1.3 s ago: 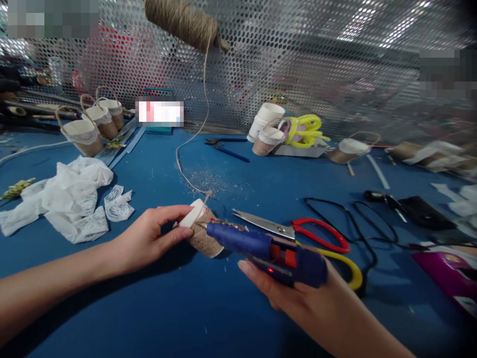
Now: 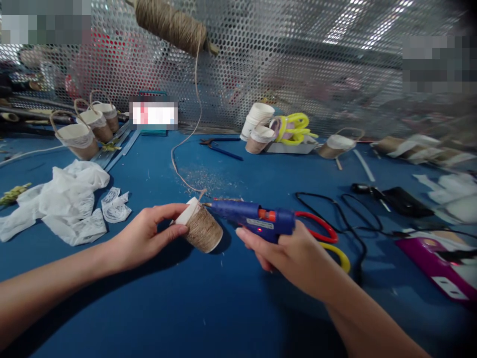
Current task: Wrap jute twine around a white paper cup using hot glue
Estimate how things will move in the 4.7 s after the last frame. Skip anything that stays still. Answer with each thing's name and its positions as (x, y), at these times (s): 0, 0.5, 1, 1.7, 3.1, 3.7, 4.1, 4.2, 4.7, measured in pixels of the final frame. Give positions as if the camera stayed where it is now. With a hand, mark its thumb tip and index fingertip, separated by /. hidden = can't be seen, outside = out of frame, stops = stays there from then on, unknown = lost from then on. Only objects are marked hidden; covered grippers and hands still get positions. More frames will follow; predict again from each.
twine-wrapped white paper cup: (200, 226) (199, 219) (200, 230) (205, 250) (204, 251) (205, 253) (207, 250) (209, 248) (199, 247)
blue hot glue gun: (255, 218) (258, 173) (226, 167) (226, 177) stops
strand of jute twine: (174, 149) (174, 149) (174, 149) (177, 158) (188, 159) (188, 158) (186, 157) (185, 157) (185, 161)
left hand: (190, 227)/(197, 216) (186, 219)/(193, 206) (187, 231)/(196, 216) (189, 249)/(202, 238) (190, 248)/(200, 230) (188, 250)/(202, 233) (191, 256)/(204, 227) (192, 263)/(204, 229) (202, 258)/(195, 254)
right hand: (238, 231)/(270, 261) (248, 178)/(254, 190) (224, 170)/(226, 172) (206, 203)/(205, 208) (218, 211)/(220, 218) (212, 213)/(214, 224) (214, 210)/(218, 225) (215, 209)/(218, 223) (206, 226)/(207, 231)

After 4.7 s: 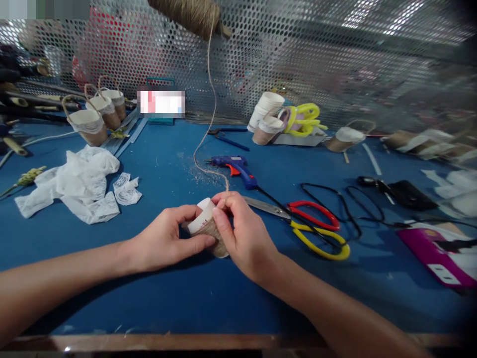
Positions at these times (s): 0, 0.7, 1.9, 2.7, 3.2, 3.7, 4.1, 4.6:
twine-wrapped white paper cup: (209, 228) (213, 232) (210, 226) (210, 226) (214, 226) (217, 233) (222, 237) (216, 225)
left hand: (213, 237)/(206, 234) (211, 235)/(202, 237) (205, 227)/(203, 233) (204, 227)/(200, 233) (203, 229)/(195, 234) (204, 234)/(198, 239) (206, 237)/(198, 241) (204, 224)/(193, 229)
right hand: (217, 209)/(218, 213) (215, 208)/(222, 215) (215, 213)/(218, 220) (214, 214)/(218, 219) (245, 175)/(246, 172) (190, 186)/(183, 197) (185, 192)/(191, 197) (238, 174)/(243, 175)

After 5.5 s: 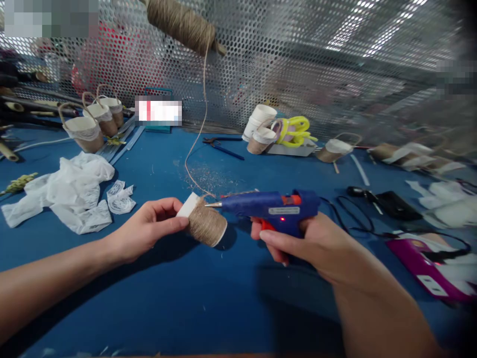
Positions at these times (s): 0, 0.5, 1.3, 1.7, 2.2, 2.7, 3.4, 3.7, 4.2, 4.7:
blue hot glue gun: (272, 210) (269, 221) (264, 240) (264, 241) (269, 229) (270, 226) (268, 233) (268, 232) (270, 225) (267, 230)
left hand: (191, 221)/(184, 225) (192, 222)/(189, 228) (190, 220)/(195, 217) (190, 221)/(199, 214) (190, 222)/(199, 214) stops

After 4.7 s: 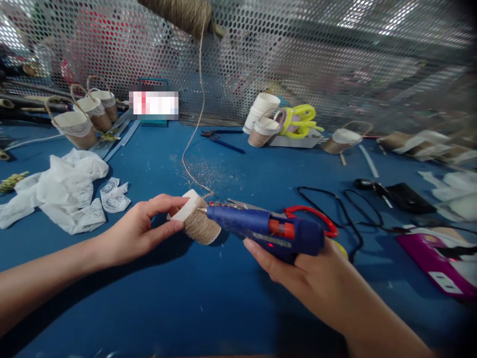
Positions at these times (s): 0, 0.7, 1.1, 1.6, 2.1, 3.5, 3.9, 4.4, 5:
twine-wrapped white paper cup: (197, 218) (197, 218) (197, 218) (183, 200) (188, 216) (187, 255) (188, 262) (190, 261) (191, 251)
blue hot glue gun: (267, 229) (267, 221) (259, 212) (276, 175) (236, 170) (240, 172) stops
left hand: (183, 222)/(196, 208) (183, 222)/(196, 205) (182, 222)/(195, 204) (171, 199)/(181, 186) (176, 212)/(186, 203) (176, 238)/(194, 231) (173, 241)/(192, 233) (172, 238)/(190, 231) (188, 254)/(192, 239)
right hand: (249, 242)/(253, 256) (250, 234)/(271, 263) (244, 225)/(272, 252) (266, 186)/(276, 192) (235, 170)/(243, 178) (210, 223)/(218, 234) (208, 224)/(215, 236) (210, 228)/(209, 231) (203, 231)/(207, 237)

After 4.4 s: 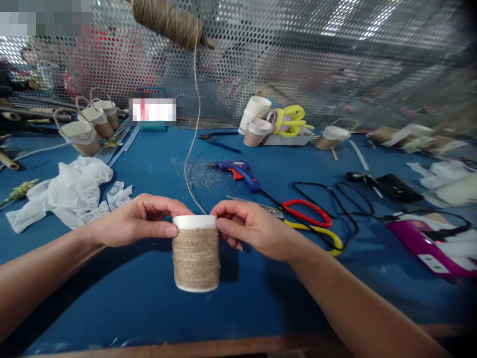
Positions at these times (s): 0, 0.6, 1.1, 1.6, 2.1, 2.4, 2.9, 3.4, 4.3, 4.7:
twine-wrapped white paper cup: (196, 253) (196, 244) (193, 243) (191, 242) (189, 237) (187, 213) (187, 195) stops
long translucent glue stick: hidden hidden hidden hidden hidden hidden hidden hidden (223, 151) (316, 106)
strand of jute twine: (191, 150) (194, 152) (193, 153) (193, 153) (199, 126) stops
left hand: (178, 232)/(194, 223) (193, 246)/(196, 233) (188, 242)/(189, 237) (188, 244)/(188, 239) (198, 229)/(191, 235) (188, 220)/(190, 222) (185, 215)/(186, 218) (138, 141)/(135, 138) (179, 172)/(177, 175) (204, 223)/(199, 231)
right hand: (212, 222)/(211, 225) (206, 224)/(210, 230) (207, 225)/(214, 230) (203, 224)/(204, 222) (195, 226)/(199, 227) (192, 217)/(190, 222) (195, 211)/(192, 213) (206, 207)/(200, 184) (218, 185)/(208, 180) (281, 143)/(271, 158)

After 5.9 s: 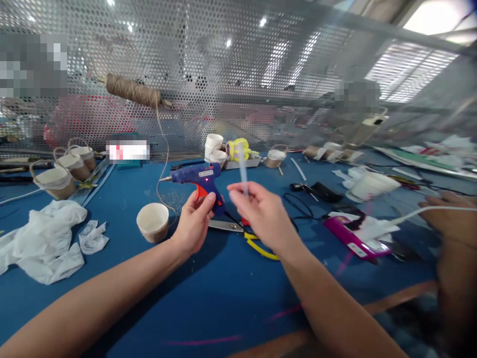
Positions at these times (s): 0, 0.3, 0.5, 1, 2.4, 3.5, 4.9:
blue hot glue gun: (198, 178) (215, 190) (226, 195) (226, 197) (214, 187) (216, 189) (214, 182)
long translucent glue stick: (243, 174) (321, 164) (353, 191) (349, 201) (288, 186) (298, 192) (250, 175)
left hand: (216, 194)/(210, 195) (224, 207)/(229, 203) (226, 209)/(237, 210) (223, 207)/(237, 211) (227, 208)/(228, 200) (227, 208)/(229, 208) (226, 237)/(224, 227)
right hand: (232, 191)/(229, 191) (288, 167)/(274, 175) (294, 180)/(285, 178) (274, 188)/(277, 187) (250, 179)/(250, 188) (247, 181)/(248, 189) (216, 183)/(216, 194)

